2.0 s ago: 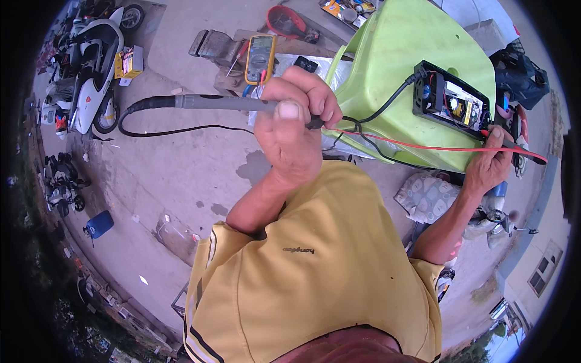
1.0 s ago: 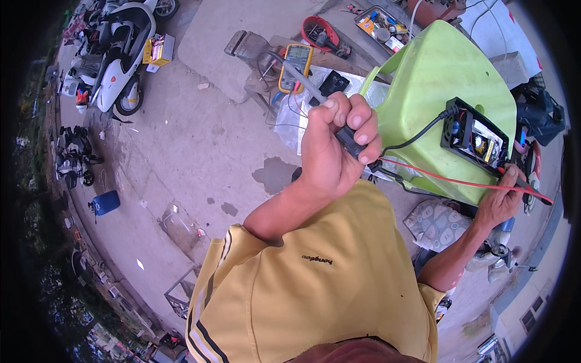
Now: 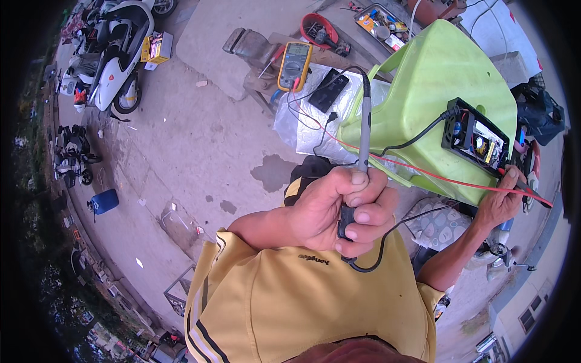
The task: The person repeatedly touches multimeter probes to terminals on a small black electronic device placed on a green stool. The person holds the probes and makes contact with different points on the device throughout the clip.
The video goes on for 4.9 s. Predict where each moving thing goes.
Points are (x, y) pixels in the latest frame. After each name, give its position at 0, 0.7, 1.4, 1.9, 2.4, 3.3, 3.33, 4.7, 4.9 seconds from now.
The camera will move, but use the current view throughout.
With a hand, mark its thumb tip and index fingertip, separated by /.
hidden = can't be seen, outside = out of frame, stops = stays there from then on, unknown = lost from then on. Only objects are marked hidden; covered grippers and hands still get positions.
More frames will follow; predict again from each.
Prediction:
gray multimeter probe with black lead: (365, 145) (382, 181) (303, 172) (334, 176) (353, 182) (295, 133) (290, 130) stops
black charger output plug with cord: (346, 223) (338, 254) (358, 275) (362, 274) (327, 260) (319, 187) (319, 181) stops
left hand: (365, 171)/(350, 205) (369, 223)/(344, 247) (311, 236)/(309, 253) (334, 231)/(319, 250) (346, 238)/(332, 257) (307, 144)/(308, 165) (306, 144)/(306, 163) (311, 158)/(314, 164) (312, 157)/(314, 163)

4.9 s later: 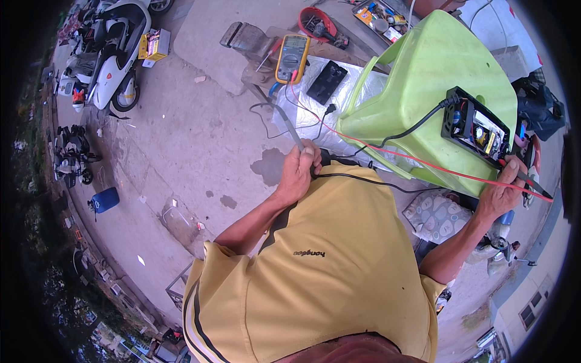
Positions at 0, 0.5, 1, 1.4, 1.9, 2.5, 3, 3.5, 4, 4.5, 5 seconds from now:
gray multimeter probe with black lead: (289, 126) (288, 126) (286, 127) (278, 129) (330, 147) (329, 148) (328, 147) (321, 147) (271, 114) (269, 114) (311, 144)
black charger output plug with cord: (314, 172) (314, 172) (312, 172) (309, 186) (318, 218) (318, 217) (318, 217) (317, 219) (306, 168) (302, 160) (315, 213)
left hand: (311, 149)/(313, 155) (311, 147)/(313, 155) (310, 148)/(311, 155) (303, 152)/(303, 172) (331, 180)/(321, 203) (330, 181)/(321, 204) (329, 181)/(320, 203) (328, 181)/(319, 206) (296, 133)/(297, 152) (296, 131)/(296, 147) (324, 178)/(316, 201)

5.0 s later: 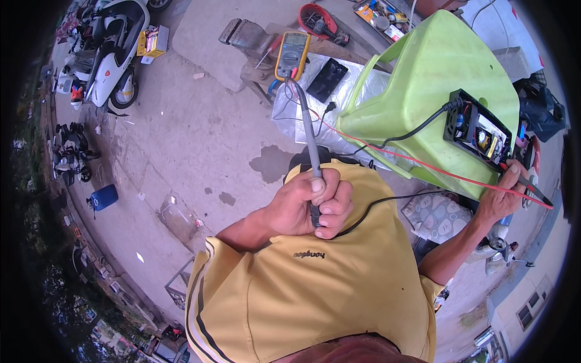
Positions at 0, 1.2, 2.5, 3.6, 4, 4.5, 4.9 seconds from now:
gray multimeter probe with black lead: (311, 145) (312, 132) (330, 96) (318, 110) (299, 91) (312, 110) (305, 103)
red-tipped multimeter probe with red lead: (525, 181) (518, 190) (372, 181) (381, 179) (380, 199) (528, 196) (524, 184)
black charger output plug with cord: (315, 215) (319, 197) (360, 161) (370, 163) (360, 151) (325, 170) (326, 164)
left hand: (324, 180)/(316, 203) (323, 157)/(314, 176) (350, 124)/(368, 140) (336, 147)/(354, 154) (326, 113)/(334, 127) (326, 138)/(329, 146) (321, 133)/(326, 140)
right hand: (515, 165)/(509, 161) (513, 166)/(516, 167) (361, 182)/(377, 156) (372, 172)/(383, 154) (366, 185)/(391, 157) (529, 179)/(520, 168) (523, 163)/(510, 161)

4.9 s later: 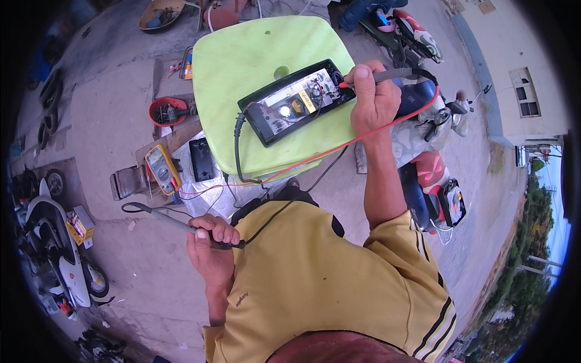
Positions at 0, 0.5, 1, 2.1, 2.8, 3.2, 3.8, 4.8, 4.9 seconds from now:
gray multimeter probe with black lead: (174, 222) (176, 216) (179, 214) (203, 225) (203, 211) (189, 231) (136, 282) (187, 258) (178, 254)
red-tipped multimeter probe with red lead: (383, 76) (375, 78) (370, 74) (379, 72) (380, 70) (382, 70) (381, 68) stops
black charger output plug with cord: (223, 242) (227, 240) (230, 237) (234, 238) (230, 231) (219, 262) (210, 328) (235, 291) (233, 291)
left hand: (199, 230)/(209, 228) (205, 224)/(214, 225) (206, 222)/(216, 223) (211, 223)/(213, 224) (211, 227)/(214, 227) (207, 243)/(212, 247) (157, 299)/(160, 306) (215, 276)/(228, 278) (206, 274)/(218, 278)
right hand: (360, 66)/(351, 77) (352, 72)/(346, 83) (346, 74)/(346, 84) (360, 66)/(355, 72) (360, 64)/(356, 70) (361, 64)/(357, 69) (360, 63)/(356, 68) stops

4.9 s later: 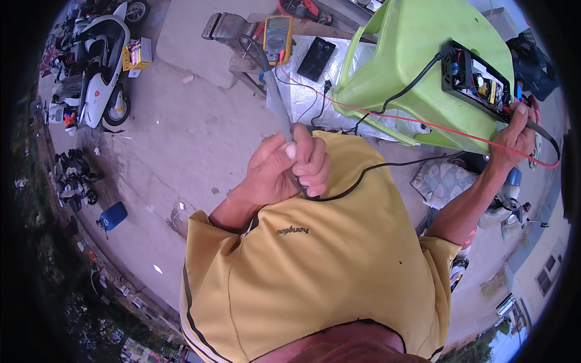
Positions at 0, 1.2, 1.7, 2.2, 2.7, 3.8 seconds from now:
gray multimeter probe with black lead: (278, 104) (251, 85) (274, 67) (217, 143) (243, 122) (269, 87)
red-tipped multimeter probe with red lead: (529, 123) (532, 142) (393, 153) (390, 164) (390, 167) (526, 152)
black charger output plug with cord: (304, 188) (304, 193) (361, 140) (357, 149) (354, 152) (325, 143)
left hand: (292, 148)/(298, 162) (269, 127)/(272, 146) (317, 95)/(342, 104) (283, 150)/(327, 133) (305, 134)/(332, 135) (309, 109)/(309, 125)
right hand: (522, 108)/(512, 105) (533, 129)/(529, 117) (353, 151)/(385, 124) (355, 155)/(378, 140) (352, 159)/(376, 144) (528, 135)/(514, 128)

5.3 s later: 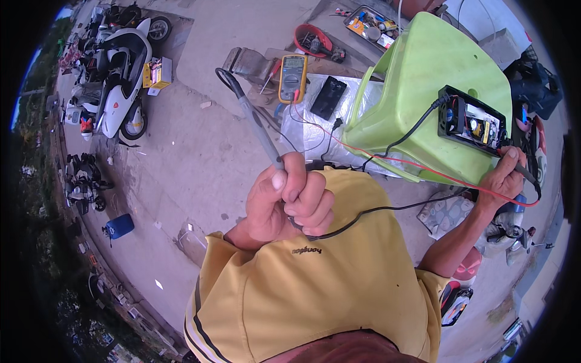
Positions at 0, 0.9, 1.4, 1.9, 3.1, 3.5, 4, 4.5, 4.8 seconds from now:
gray multimeter probe with black lead: (261, 134) (241, 153) (256, 124) (234, 130) (236, 114) (243, 106) (266, 108) (255, 104) (306, 111)
black charger output plug with cord: (299, 224) (311, 226) (290, 180) (280, 143) (275, 158) (288, 188) (315, 193) (309, 140) (318, 186)
left hand: (282, 169)/(288, 195) (263, 205)/(268, 223) (270, 139)/(270, 153) (257, 126)/(264, 132) (247, 123)/(247, 136) (251, 135)/(254, 146) (269, 132)/(277, 152) (277, 99)/(282, 122) (316, 127)/(306, 150)

